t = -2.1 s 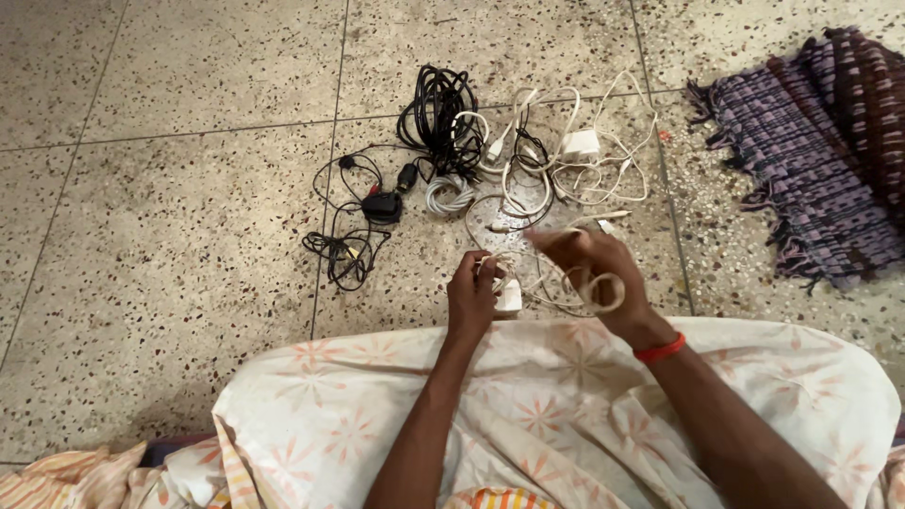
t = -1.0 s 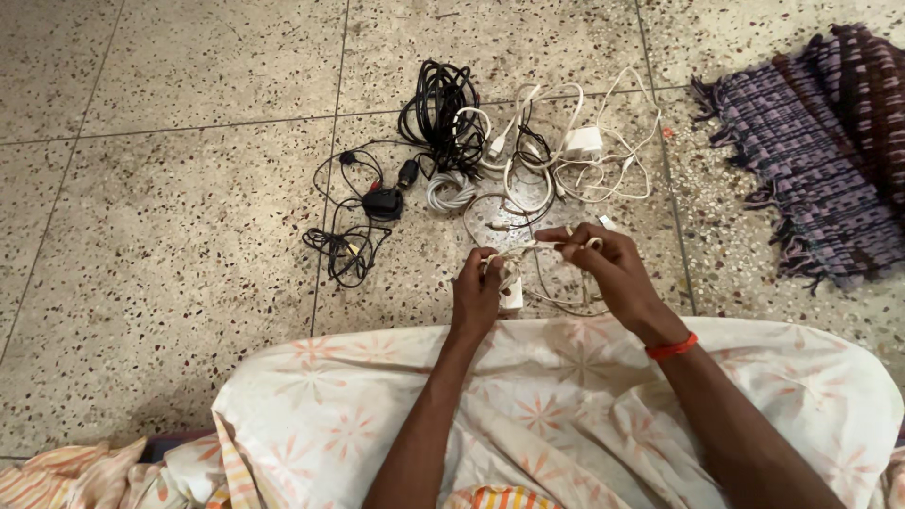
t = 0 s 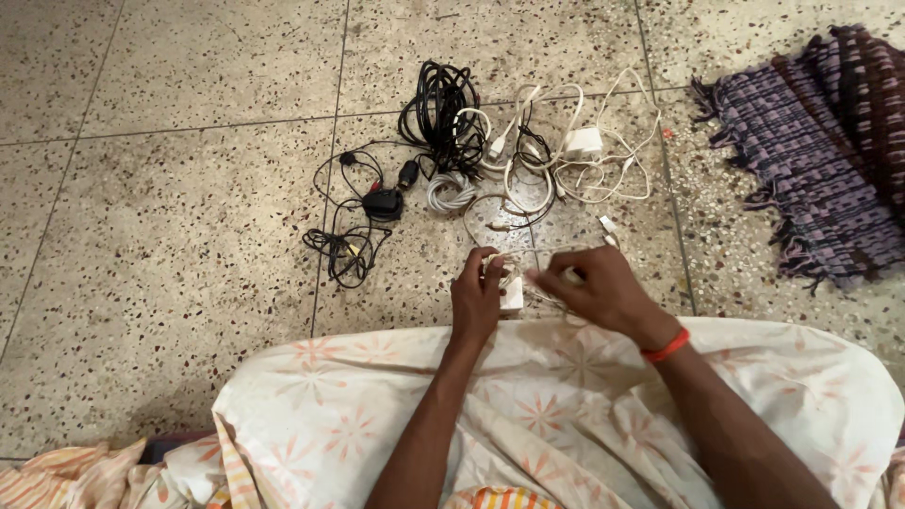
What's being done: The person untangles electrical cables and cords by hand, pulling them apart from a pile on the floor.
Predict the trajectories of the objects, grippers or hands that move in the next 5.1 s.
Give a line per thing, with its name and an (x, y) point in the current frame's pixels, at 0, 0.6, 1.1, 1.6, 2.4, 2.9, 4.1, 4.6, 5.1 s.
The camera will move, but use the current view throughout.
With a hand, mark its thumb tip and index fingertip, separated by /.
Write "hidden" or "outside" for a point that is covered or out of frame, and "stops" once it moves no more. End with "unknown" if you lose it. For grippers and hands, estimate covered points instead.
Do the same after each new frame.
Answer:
left hand: (501, 255)/(499, 251) (498, 256)/(498, 259) (497, 261)/(508, 270) (502, 270)/(513, 263) (511, 270)/(523, 256) (527, 300)/(523, 253) (537, 310)/(516, 263) (517, 264)/(510, 248) (509, 258)/(515, 257)
right hand: (540, 275)/(557, 289) (671, 198)/(660, 209) (586, 252)/(601, 246) (535, 261)/(527, 239) (538, 248)/(533, 256) (540, 243)/(536, 248) (537, 258)/(532, 258) (534, 261)/(525, 256) (532, 258)/(538, 253)

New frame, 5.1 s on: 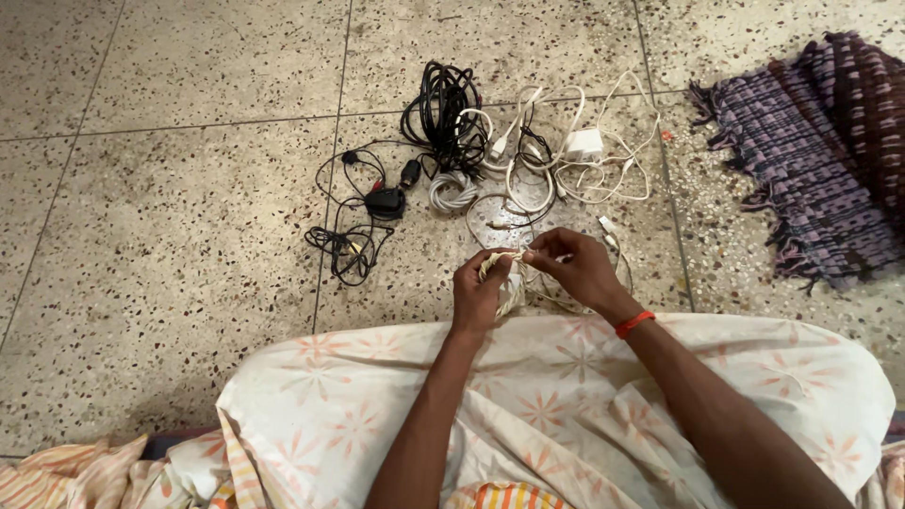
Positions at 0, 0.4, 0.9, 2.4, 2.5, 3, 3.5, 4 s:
left hand: (508, 257)/(513, 256) (507, 257)/(512, 256) (503, 254)/(506, 251) (493, 251)/(497, 253) (493, 248)/(497, 250) (504, 256)/(508, 255) (501, 253)/(504, 259) (489, 252)/(493, 253)
right hand: (530, 258)/(536, 253) (514, 289)/(522, 262) (519, 282)/(522, 248) (517, 287)/(510, 282) (523, 284)/(514, 265) (507, 298)/(530, 229) (514, 295)/(507, 276) (536, 259)/(526, 252)

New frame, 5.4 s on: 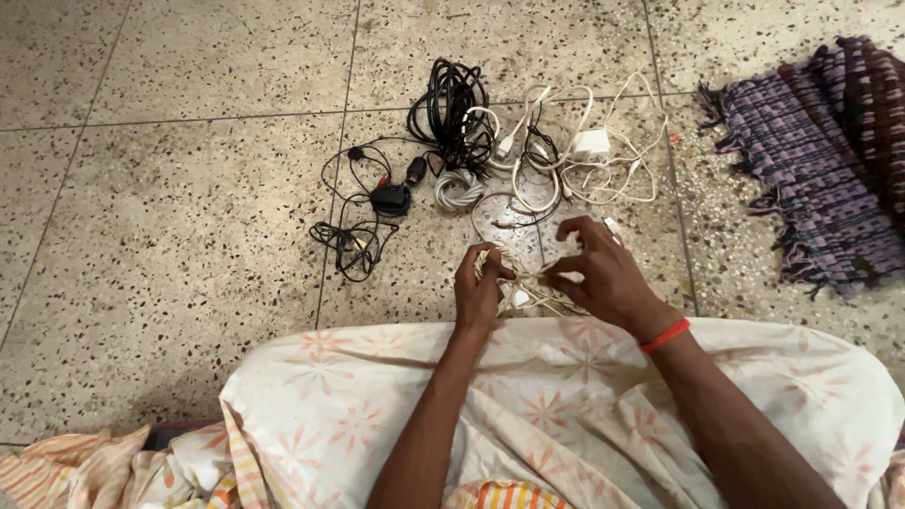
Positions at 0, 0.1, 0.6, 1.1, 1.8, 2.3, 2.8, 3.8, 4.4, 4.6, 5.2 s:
left hand: (497, 250)/(501, 250) (497, 250)/(500, 250) (496, 248)/(499, 249) (499, 249)/(502, 250) (493, 250)/(498, 250) (486, 247)/(491, 245) (488, 250)/(491, 247) (489, 250)/(493, 248) (480, 253)/(483, 250) (482, 255)/(495, 239) (528, 293)/(521, 272)
right hand: (547, 285)/(549, 274) (544, 295)/(551, 288) (582, 267)/(588, 242) (537, 283)/(531, 282) (523, 297)/(522, 286) (614, 253)/(593, 248) (539, 293)/(541, 301) (517, 290)/(526, 256) (550, 261)/(553, 264) (563, 257)/(567, 255) (553, 247)/(560, 244)

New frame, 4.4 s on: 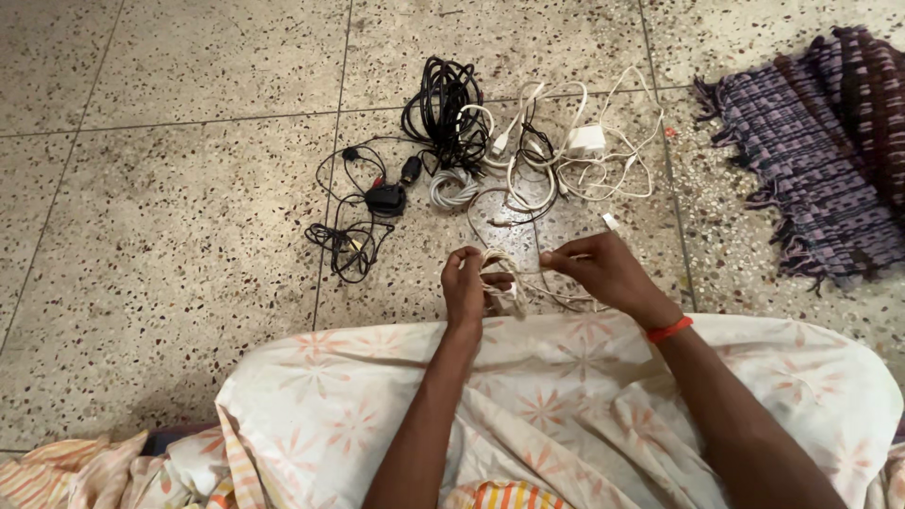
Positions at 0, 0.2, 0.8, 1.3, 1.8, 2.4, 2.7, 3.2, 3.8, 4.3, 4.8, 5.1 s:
white charger with tangled cream cable: (503, 277) (505, 279) (516, 284) (521, 284) (511, 269) (523, 265) (524, 269) (524, 267) (511, 272) stops
left hand: (477, 254)/(480, 250) (479, 255)/(492, 239) (525, 293)/(518, 272) (510, 274)/(512, 268) (492, 268)/(492, 272) (511, 268)/(509, 256) (508, 264)/(509, 266) (509, 266)/(505, 265) (498, 261)/(500, 257) (493, 272)/(504, 251) (487, 278)/(495, 254) (494, 262)/(496, 254)
right hand: (547, 261)/(550, 263) (559, 257)/(563, 254) (549, 246)/(557, 244) (556, 239)/(558, 231) (527, 288)/(519, 278) (531, 273)/(521, 271) (532, 273)/(519, 267) (528, 279)/(531, 251) (517, 289)/(516, 279) (531, 259)/(533, 243) (542, 291)/(534, 285) (532, 288)/(521, 275)

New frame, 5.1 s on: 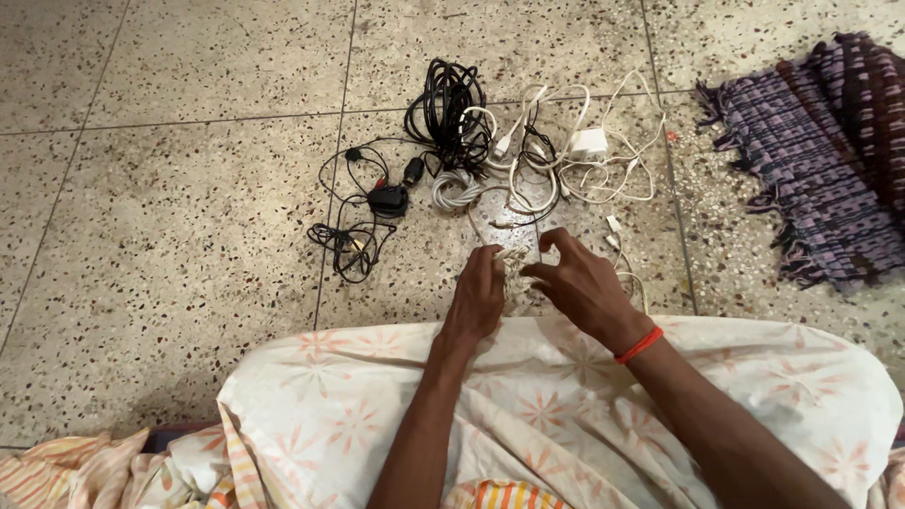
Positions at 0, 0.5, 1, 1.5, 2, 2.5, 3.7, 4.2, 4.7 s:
left hand: (496, 260)/(498, 251) (501, 261)/(499, 259) (499, 251)/(493, 262) (486, 248)/(482, 258) (481, 246)/(478, 261) (482, 248)/(479, 256) (506, 261)/(492, 264) (507, 260)/(492, 273) (528, 275)/(511, 279)
right hand: (534, 286)/(523, 273) (524, 281)/(517, 271) (555, 234)/(550, 239) (571, 259)/(561, 225) (536, 283)/(525, 287) (591, 248)/(570, 241) (649, 188)/(659, 191) (523, 278)/(529, 256) (535, 248)/(541, 234)

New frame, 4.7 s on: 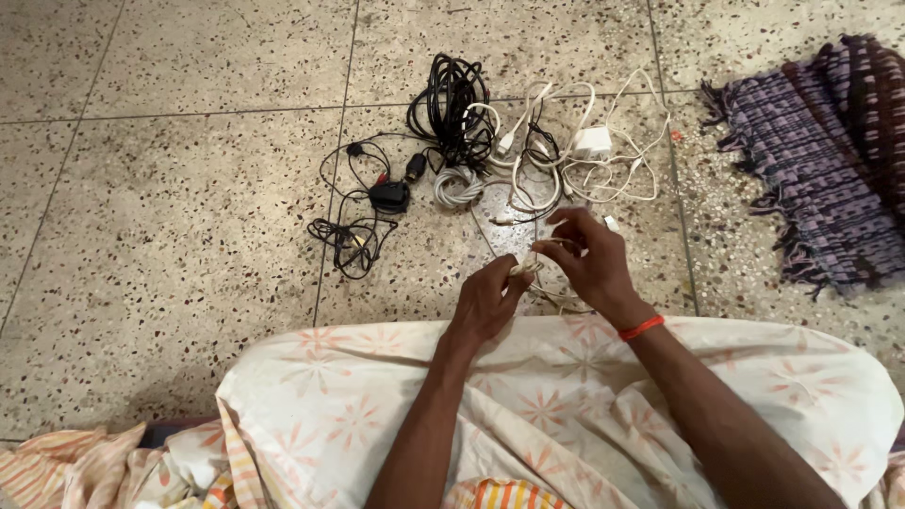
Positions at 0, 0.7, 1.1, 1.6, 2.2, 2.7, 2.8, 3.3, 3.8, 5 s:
white charger with tangled cream cable: (527, 271) (525, 261) (520, 260) (519, 254) (517, 262) (517, 263) (526, 266) (525, 266) (508, 266) (480, 269)
left hand: (530, 273)/(513, 278) (509, 255)/(501, 273) (512, 250)/(512, 247) (503, 249)/(506, 228) (495, 250)/(506, 256) (497, 250)/(504, 249) (505, 253)/(508, 247) (503, 251)/(507, 245) (490, 245)/(492, 246) (458, 243)/(470, 246)
right hand: (537, 247)/(544, 232) (520, 278)/(519, 243) (530, 269)/(524, 244) (521, 278)/(522, 232) (532, 271)/(525, 239) (530, 276)/(530, 262) (537, 267)/(537, 262) (553, 252)/(534, 259) (539, 285)/(534, 275) (616, 243)/(601, 232)

